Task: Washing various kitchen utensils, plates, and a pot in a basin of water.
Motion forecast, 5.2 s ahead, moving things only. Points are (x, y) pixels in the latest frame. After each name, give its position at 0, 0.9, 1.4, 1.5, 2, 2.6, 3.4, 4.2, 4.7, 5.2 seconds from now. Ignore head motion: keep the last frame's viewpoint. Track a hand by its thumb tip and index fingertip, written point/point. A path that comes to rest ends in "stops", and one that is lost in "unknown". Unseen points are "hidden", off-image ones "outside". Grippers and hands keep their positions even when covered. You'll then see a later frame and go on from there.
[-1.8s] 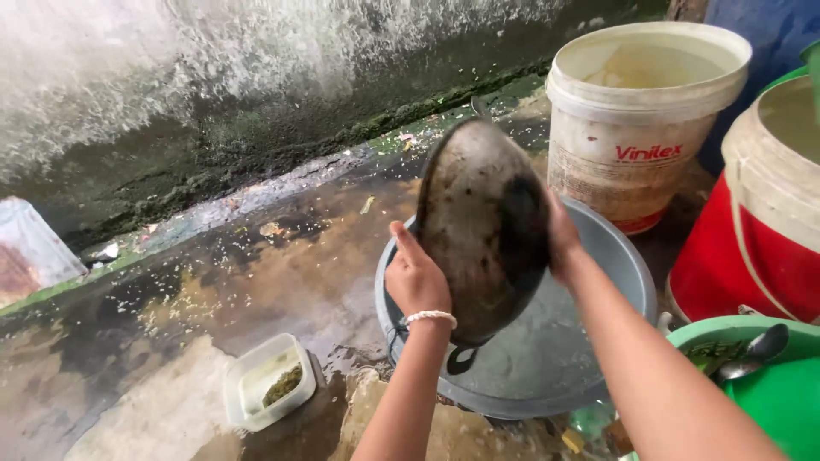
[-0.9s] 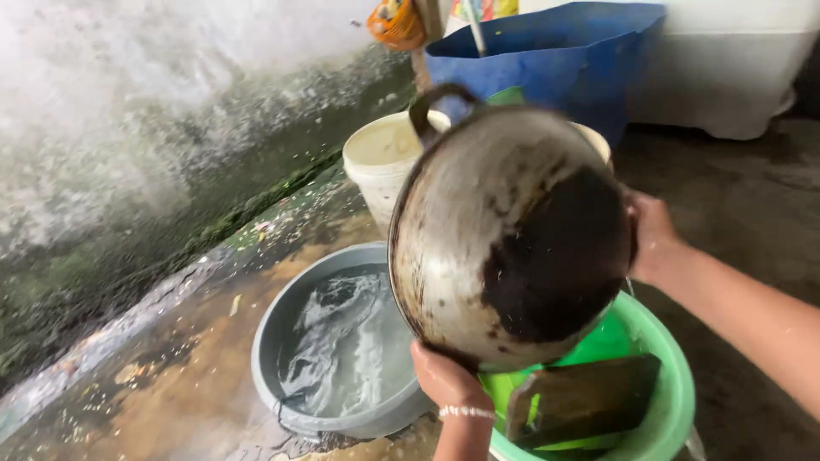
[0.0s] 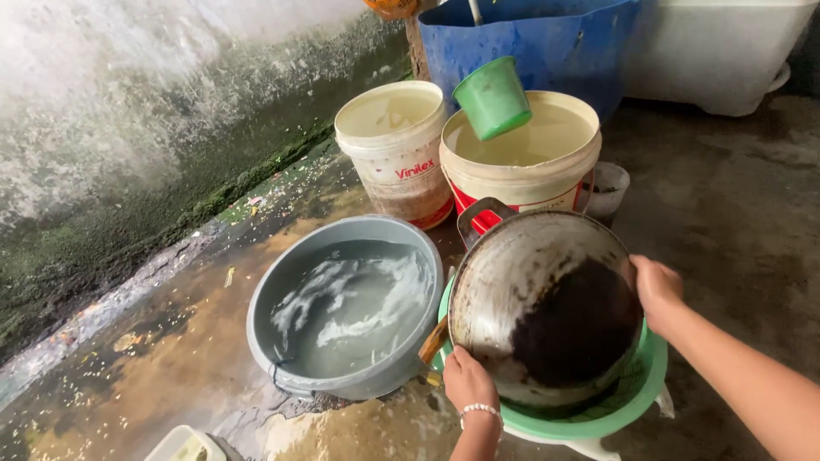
white bowl with black floral pattern: hidden outside outside outside outside outside (250, 430) outside (243, 349) (370, 329)
left hand: (454, 345)/(463, 352) outside outside outside outside outside (228, 440)/(211, 436) outside (285, 412)/(287, 408) (340, 337)/(331, 355)
right hand: (637, 256)/(630, 269) outside outside outside outside outside (245, 350)/(233, 382) outside/(243, 445) (283, 319)/(288, 316) (383, 309)/(388, 292)

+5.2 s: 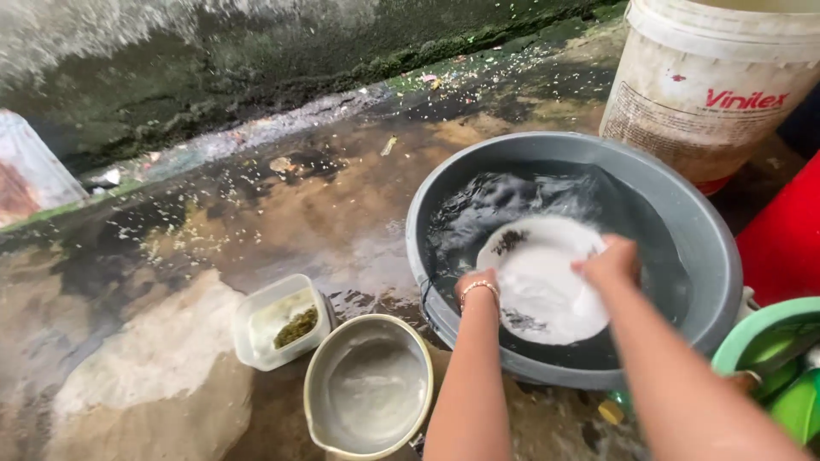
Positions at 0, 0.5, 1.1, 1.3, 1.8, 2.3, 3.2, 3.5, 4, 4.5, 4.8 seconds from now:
white bowl with black floral pattern: (545, 278) (516, 262) (504, 263) (509, 263) (533, 267) (579, 228) (809, 322) outside outside outside outside
wooden-handled utensil: (743, 382) (743, 382) (743, 382) (743, 382) (743, 382) (738, 427) outside outside outside outside outside
left hand: (493, 263)/(471, 275) (490, 298)/(468, 279) (566, 292)/(546, 267) (565, 301)/(561, 283) (528, 315)/(523, 306) (680, 399)/(651, 409) outside outside outside/(806, 429) outside outside/(814, 439)
right hand: (564, 261)/(578, 245) (514, 266)/(535, 230) (538, 253)/(520, 259) (538, 254)/(516, 266) (565, 263)/(563, 254) (637, 208)/(601, 188) outside outside outside outside outside

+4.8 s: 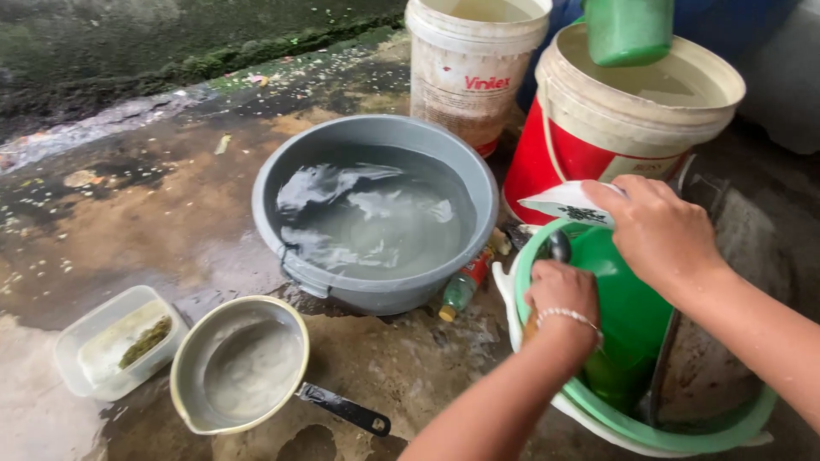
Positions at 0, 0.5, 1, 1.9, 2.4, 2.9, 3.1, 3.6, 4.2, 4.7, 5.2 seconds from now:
white bowl with black floral pattern: (570, 204) (587, 219) (596, 230) hidden hidden hidden hidden hidden hidden hidden hidden
small metal saucepan with black handle: (240, 365) (240, 365) (240, 365) (240, 365) (240, 365) (240, 365) (240, 365) (240, 365) (242, 357) (310, 379) (278, 338)
wooden-handled utensil: (532, 327) (537, 330) (541, 333) (545, 282) (540, 239) (520, 248) (517, 249) (510, 249) stops
left hand: (565, 286)/(556, 285) (564, 276)/(547, 267) (571, 276)/(565, 282) (562, 338)/(545, 343) (553, 228)/(519, 244) (508, 231)/(494, 242) (440, 229)/(441, 232) (274, 338)/(281, 341) (307, 369)/(300, 359) (279, 366)/(287, 383) (242, 331)/(265, 333)
right hand: (626, 211)/(589, 186) (616, 222)/(592, 204) (629, 234)/(627, 234) (550, 236)/(548, 231) (569, 249)/(576, 243) (527, 225)/(528, 223) (465, 211)/(467, 210) (386, 243)/(388, 243) (330, 242)/(327, 244) (283, 299)/(287, 325) (343, 247)/(342, 276)

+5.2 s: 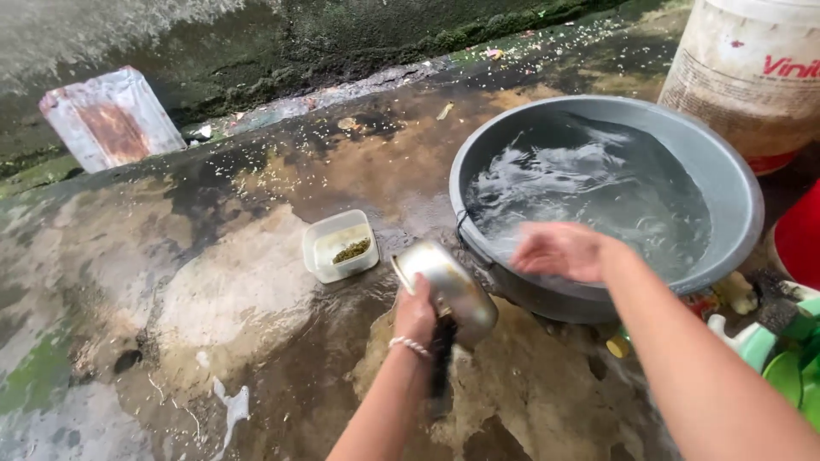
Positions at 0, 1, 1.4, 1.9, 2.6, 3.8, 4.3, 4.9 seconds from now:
small metal saucepan with black handle: (445, 291) (568, 127) (568, 158) (617, 178) (606, 184) (608, 202) (596, 169) (607, 184)
left hand: (419, 274)/(435, 283) (522, 215)/(523, 220) (552, 211)/(566, 231) (574, 214)/(544, 240) (570, 217)/(555, 252) (566, 226)/(543, 240) (561, 207)/(544, 227) (563, 226)/(542, 242)
right hand: (527, 228)/(517, 257) (584, 213)/(594, 189) (555, 230)/(563, 245) (579, 221)/(579, 224) (604, 206)/(620, 188) (567, 252)/(570, 231) (581, 211)/(588, 207) (568, 229)/(567, 237)

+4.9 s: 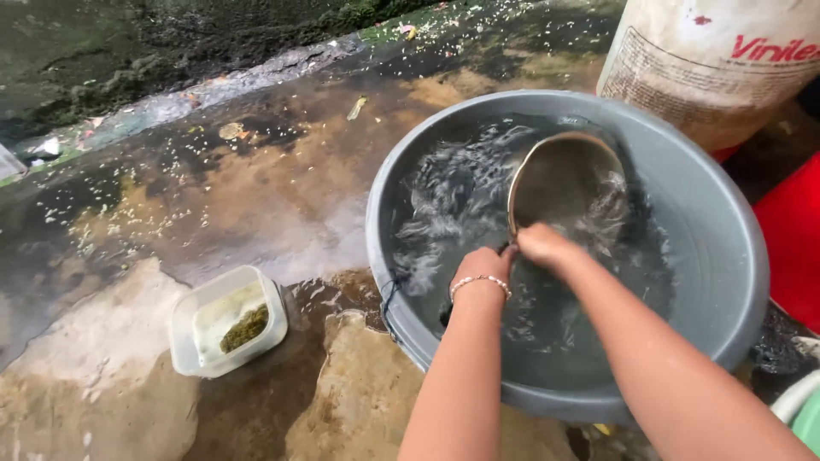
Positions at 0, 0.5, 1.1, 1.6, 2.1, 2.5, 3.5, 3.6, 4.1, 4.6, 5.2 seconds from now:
small metal saucepan with black handle: (568, 195) (537, 187) (651, 116) outside outside outside outside outside outside stops
left hand: (518, 248)/(493, 263) (523, 252)/(538, 271) (621, 306)/(604, 286) outside outside outside outside outside (621, 405)/(626, 386) (274, 450)/(268, 397) (330, 444)/(323, 456)
right hand: (522, 237)/(522, 244) (538, 238)/(543, 243) (666, 305)/(701, 289) outside outside outside outside outside outside outside (403, 434)/(409, 440)

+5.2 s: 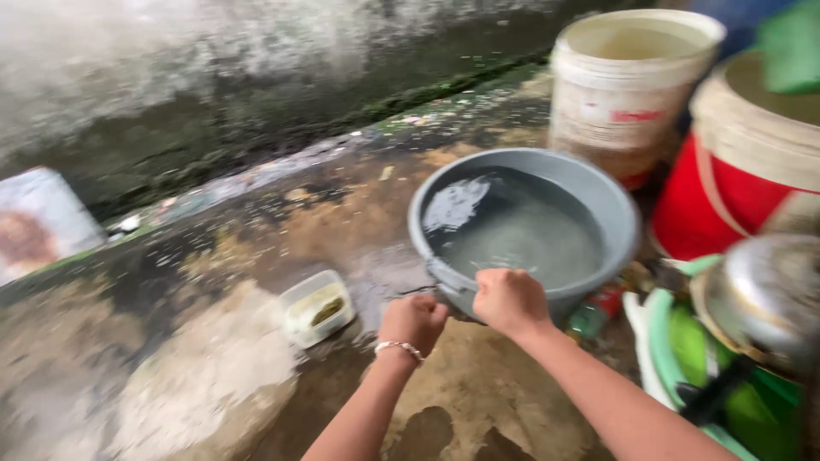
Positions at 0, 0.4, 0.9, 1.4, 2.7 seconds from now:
left hand: (444, 304)/(437, 318) (500, 280)/(499, 253) (530, 273)/(504, 237) (525, 277)/(499, 242) (548, 307)/(535, 281)
right hand: (484, 286)/(486, 292) (525, 278)/(524, 269) (585, 320)/(587, 318) (595, 340)/(584, 325) (588, 338)/(596, 332)

